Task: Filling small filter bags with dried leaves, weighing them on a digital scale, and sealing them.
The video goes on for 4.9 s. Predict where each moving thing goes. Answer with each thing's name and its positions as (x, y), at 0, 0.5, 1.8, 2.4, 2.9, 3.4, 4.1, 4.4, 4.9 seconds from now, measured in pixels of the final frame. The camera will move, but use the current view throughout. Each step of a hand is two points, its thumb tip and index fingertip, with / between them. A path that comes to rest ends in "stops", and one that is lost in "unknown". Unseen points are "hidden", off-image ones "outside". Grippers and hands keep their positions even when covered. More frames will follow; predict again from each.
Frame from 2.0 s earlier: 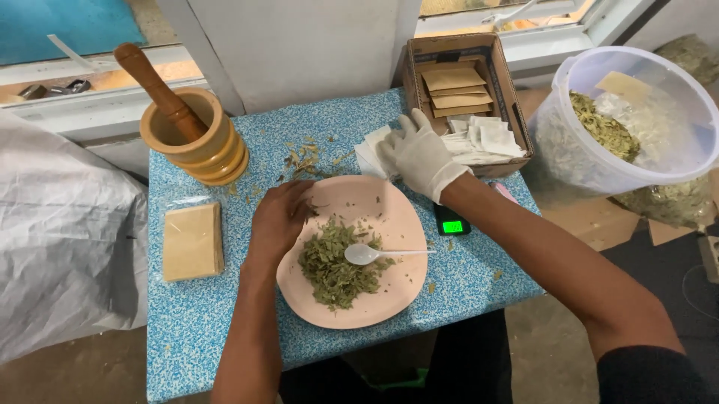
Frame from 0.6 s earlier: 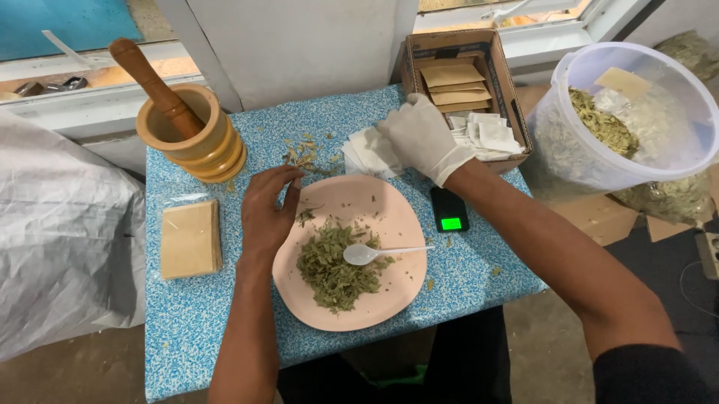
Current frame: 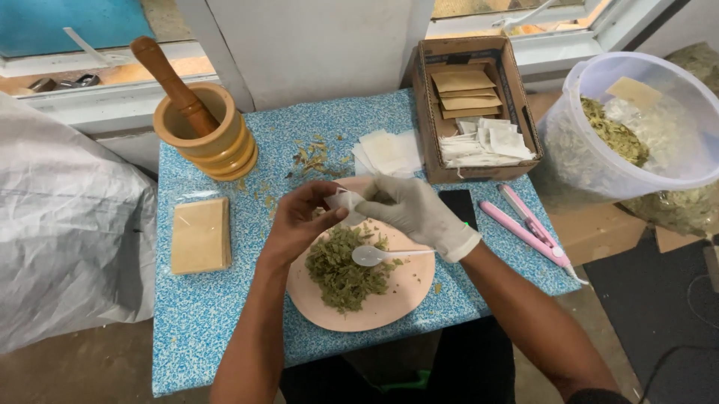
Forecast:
white drawstring filter bag: (347, 205) (353, 211) (352, 216) (352, 212) (347, 211) (341, 199) (329, 194) stops
left hand: (343, 209)/(342, 191) (340, 202)/(347, 205) (366, 231)/(362, 203) (372, 232)/(363, 187) (367, 219)/(361, 185) (354, 210)/(346, 196) (339, 202)/(328, 182) stops
right hand: (357, 212)/(362, 207) (377, 183)/(368, 182) (367, 222)/(359, 214) (366, 212)/(353, 199) (363, 219)/(352, 203) (377, 211)/(382, 193) (397, 265)/(409, 256) (407, 253)/(414, 249) (419, 254)/(411, 250)

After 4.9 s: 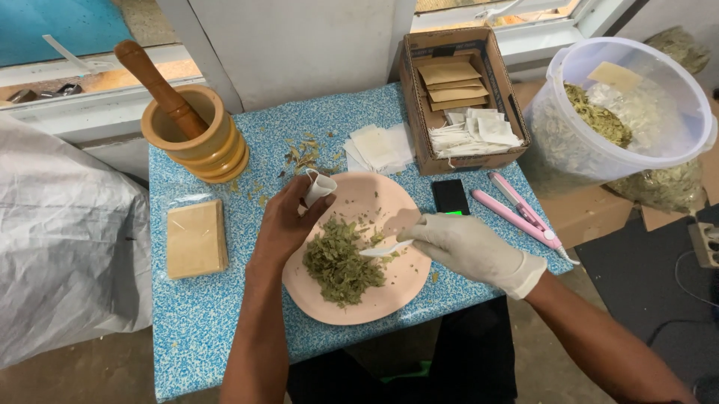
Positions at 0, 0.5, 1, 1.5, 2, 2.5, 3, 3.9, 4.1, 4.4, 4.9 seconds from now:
white drawstring filter bag: (319, 189) (318, 189) (318, 190) (319, 190) (324, 194) (346, 207) (347, 207) (325, 191) (327, 194) (332, 198) (353, 207)
white plastic spoon: (384, 249) (389, 276) (374, 307) (368, 273) (371, 257) (391, 197) (365, 189) (369, 243) (373, 235) (386, 211) (384, 182)
left hand: (331, 195)/(319, 180) (331, 196)/(319, 180) (333, 195)/(318, 187) (331, 195)/(318, 184) (336, 200)/(325, 187) (357, 219)/(348, 193) (361, 218)/(350, 194) (334, 200)/(325, 178) (337, 201)/(327, 177) (341, 208)/(332, 181) (363, 222)/(353, 194)
right hand: (412, 244)/(404, 241) (417, 263)/(405, 264) (395, 291)/(390, 293) (389, 261)/(389, 267) (390, 253)/(393, 254) (421, 196)/(408, 190) (401, 186)/(389, 182) (384, 239)/(379, 237) (390, 232)/(379, 226) (413, 208)/(399, 204) (416, 186)/(402, 174)

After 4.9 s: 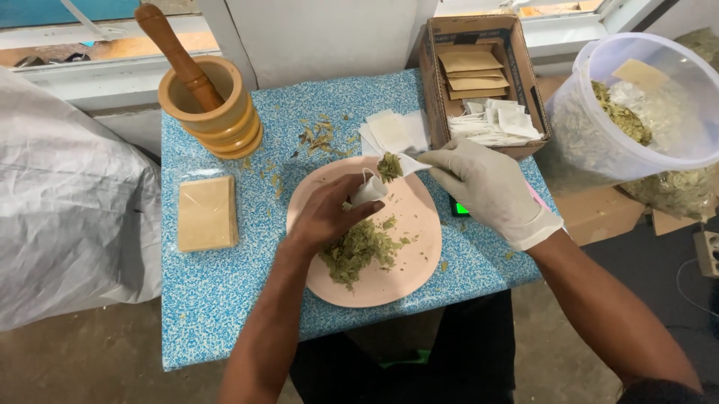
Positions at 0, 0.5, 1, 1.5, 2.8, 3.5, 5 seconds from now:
white drawstring filter bag: (368, 190) (366, 187) (364, 184) (366, 186) (368, 187) (363, 184) (343, 173)
white plastic spoon: (406, 165) (396, 167) (395, 167) (395, 170) (393, 170) (404, 173) (380, 234)
left hand: (378, 206)/(370, 177) (380, 201)/(365, 170) (379, 198)/(360, 172) (380, 199)/(361, 171) (382, 201)/(364, 173) (377, 197)/(360, 174) (359, 184)/(339, 158)
right hand: (434, 171)/(421, 159) (424, 170)/(408, 161) (424, 173)/(412, 163) (426, 180)/(414, 167) (421, 178)/(414, 166) (433, 180)/(430, 175) (395, 232)/(391, 225)

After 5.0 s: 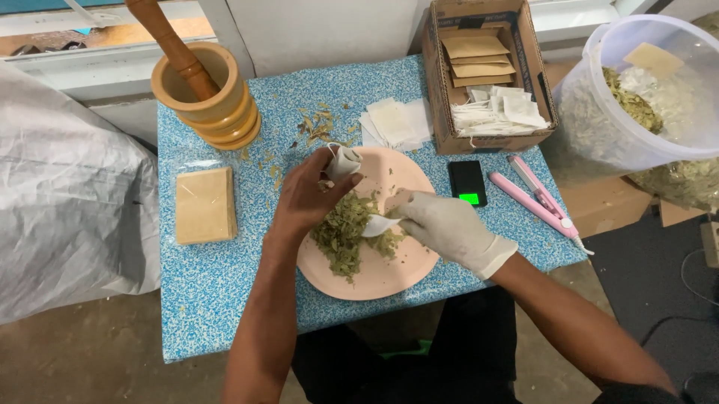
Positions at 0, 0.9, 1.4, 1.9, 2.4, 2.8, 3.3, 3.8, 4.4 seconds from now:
white drawstring filter bag: (343, 164) (359, 175) (356, 172) (338, 153) (359, 169) (376, 161) (369, 161) (369, 160) (423, 151)
white plastic spoon: (381, 226) (394, 151) (385, 147) (368, 242) stops
left hand: (358, 175)/(339, 148) (373, 190)/(357, 158) (372, 188)/(354, 160) (356, 167)/(339, 147) (376, 181)/(357, 149) (359, 176)/(363, 162) (359, 172)/(365, 159) (351, 165)/(359, 160) (361, 170)/(361, 143)
right hand: (396, 224)/(392, 216) (424, 153)/(415, 146) (422, 152)/(414, 147) (391, 236)/(390, 235) (358, 187)/(369, 171) (394, 157)/(391, 144) (391, 162)/(389, 156) (391, 162)/(384, 150) (436, 152)/(436, 137)

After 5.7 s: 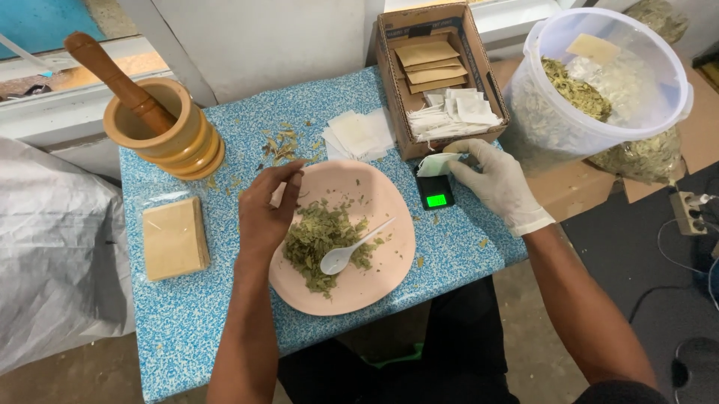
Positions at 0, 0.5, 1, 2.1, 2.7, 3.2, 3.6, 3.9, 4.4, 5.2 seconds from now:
white drawstring filter bag: (437, 165) (438, 165) (438, 167) (439, 162) (442, 165) (440, 183) (436, 186) (438, 186) (437, 185) (452, 158)
left hand: (294, 175)/(301, 160) (281, 174)/(289, 162) (246, 194)/(258, 180) (243, 197)/(255, 184) (252, 196)/(263, 187) (258, 195)/(264, 186) (263, 197)/(264, 187) stops
right hand: (447, 163)/(448, 147) (447, 166)/(448, 150) (444, 167)/(443, 154) (451, 168)/(451, 149) (460, 165)/(458, 154) (463, 192)/(438, 178) (464, 196)/(439, 179) (467, 203)/(455, 185) (456, 203)/(452, 196) (464, 168)/(463, 154)

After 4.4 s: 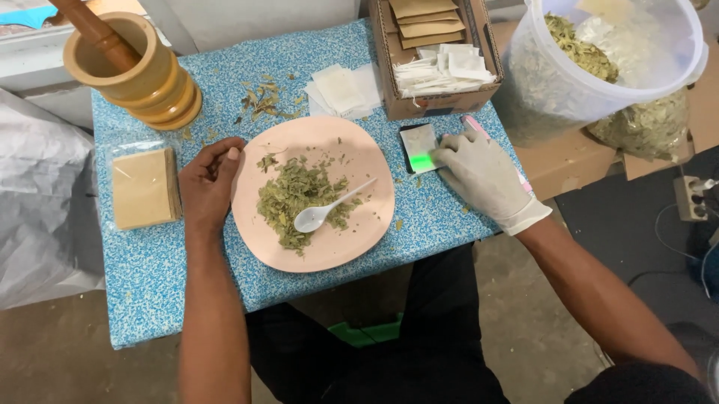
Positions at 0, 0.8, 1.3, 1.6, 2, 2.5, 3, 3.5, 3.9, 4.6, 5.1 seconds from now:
white drawstring filter bag: (421, 148) (435, 116) (402, 147) (407, 145) (411, 145) (411, 145) (410, 147) (415, 142) stops
left hand: (235, 149)/(236, 139) (235, 150)/(236, 140) (235, 150)/(237, 141) (235, 151)/(237, 139) (235, 152)/(238, 141) (221, 143)/(234, 138) (225, 147)/(238, 140) (228, 147)/(238, 140) (217, 143)/(237, 139) (205, 144)/(233, 138) (206, 142)/(234, 137)
right hand: (440, 168)/(437, 161) (447, 128)/(448, 113) (396, 146)/(405, 143) (416, 129)/(419, 125) (451, 131)/(447, 121) (460, 133)/(445, 127) (446, 149)/(421, 144) (448, 139)/(431, 133) (455, 139)/(446, 131) (450, 139)/(445, 128) (416, 171)/(412, 165)

